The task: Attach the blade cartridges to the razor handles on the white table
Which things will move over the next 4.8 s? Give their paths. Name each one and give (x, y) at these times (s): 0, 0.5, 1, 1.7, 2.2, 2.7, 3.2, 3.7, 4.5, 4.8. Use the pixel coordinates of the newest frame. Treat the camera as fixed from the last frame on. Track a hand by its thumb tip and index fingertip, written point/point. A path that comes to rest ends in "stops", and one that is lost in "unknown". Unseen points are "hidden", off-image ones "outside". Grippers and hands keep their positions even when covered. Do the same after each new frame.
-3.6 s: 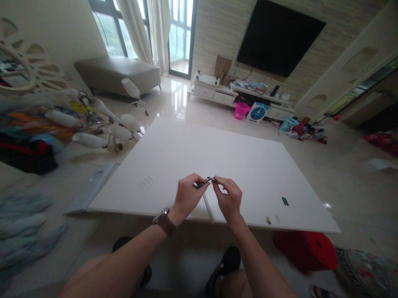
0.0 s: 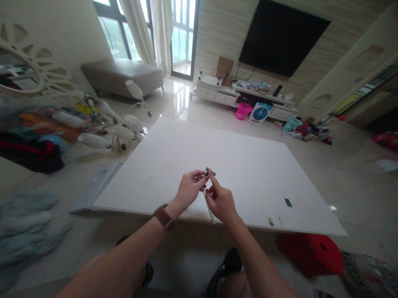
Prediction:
green blade cartridge: (210, 171) (210, 173) (213, 181) (210, 181) stops
left hand: (209, 177)/(208, 176) (208, 177)/(207, 175) (213, 184)/(211, 184) (209, 185)/(206, 184) (207, 184)/(207, 183) stops
right hand: (210, 192)/(208, 173) (210, 193)/(205, 177) (214, 183)/(211, 178) (211, 184)/(210, 181) stops

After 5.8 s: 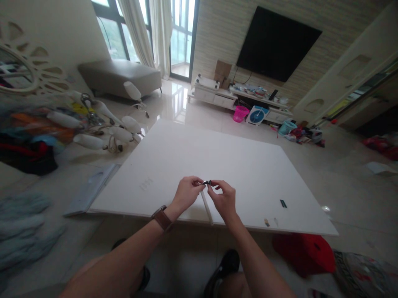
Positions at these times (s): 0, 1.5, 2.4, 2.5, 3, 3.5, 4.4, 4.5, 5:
black and silver razor handle: (203, 184) (203, 184) (203, 184) (203, 184) (202, 186) (205, 191) (209, 194) (209, 193) (203, 183)
green blade cartridge: (210, 183) (208, 184) (208, 184) (208, 184) (211, 183) (218, 187) (222, 192) (222, 190) (221, 186)
left hand: (204, 185)/(205, 185) (204, 186)/(205, 187) (204, 185)/(205, 187) (204, 185)/(205, 187) (207, 185)/(208, 186) (210, 190)/(214, 187) (213, 194)/(215, 192) (213, 194)/(215, 192) (208, 184)/(209, 182)
right hand: (209, 186)/(208, 184) (209, 188)/(208, 186) (209, 188)/(208, 186) (209, 188)/(208, 186) (213, 187)/(210, 183) (220, 182)/(215, 185) (221, 188)/(219, 185) (222, 186)/(220, 183) (223, 182)/(225, 182)

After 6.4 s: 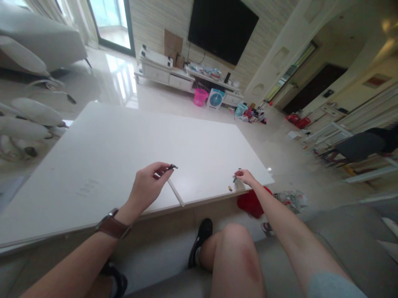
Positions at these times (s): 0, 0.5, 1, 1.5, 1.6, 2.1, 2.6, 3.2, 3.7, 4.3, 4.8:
black and silver razor handle: (167, 170) (170, 172) (168, 171) (144, 158) (140, 169) (152, 173) (162, 173) (166, 169) (167, 173) stops
green blade cartridge: (235, 180) (234, 177) (240, 170) stops
left hand: (173, 170)/(172, 168) (176, 174)/(176, 172) (175, 172)/(174, 171) (150, 159)/(149, 159) (148, 158)/(148, 160) (153, 161)/(156, 164) (160, 165)/(163, 169) (164, 163)/(167, 167) (165, 168)/(171, 167) (163, 163)/(171, 167) (164, 164)/(171, 171)
right hand: (236, 176)/(236, 175) (232, 184)/(231, 183) (238, 175)/(237, 175) (229, 172)/(226, 167) (216, 172)/(213, 166) (153, 174)/(153, 173) (162, 170)/(161, 173) (165, 171)/(165, 173) (166, 175)/(167, 176) stops

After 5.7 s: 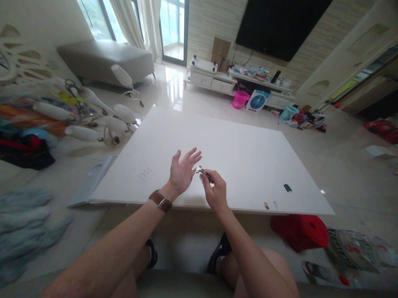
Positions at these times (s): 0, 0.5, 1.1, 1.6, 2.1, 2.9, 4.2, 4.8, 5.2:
black and silver razor handle: (206, 175) (198, 179) stops
right hand: (204, 175)/(200, 172) (196, 182)/(191, 176) stops

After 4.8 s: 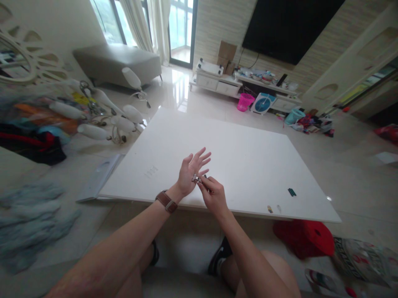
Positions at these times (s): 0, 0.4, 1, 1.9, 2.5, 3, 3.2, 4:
black and silver razor handle: (201, 181) (201, 181) (209, 180) (215, 180) (217, 177) (218, 180) (218, 184) (216, 183)
left hand: (192, 153)/(207, 148) (192, 153)/(207, 148) (191, 151)/(206, 147) (217, 169)/(219, 170) (214, 166)/(216, 165) (209, 203)/(217, 192) (208, 212)/(215, 199) unknown
right hand: (199, 184)/(195, 178) (199, 184)/(195, 177) (203, 179)/(200, 175) (216, 174)/(213, 181) (218, 171)/(214, 175) (219, 183)/(216, 181) (219, 188)/(216, 185) (216, 186)/(213, 183)

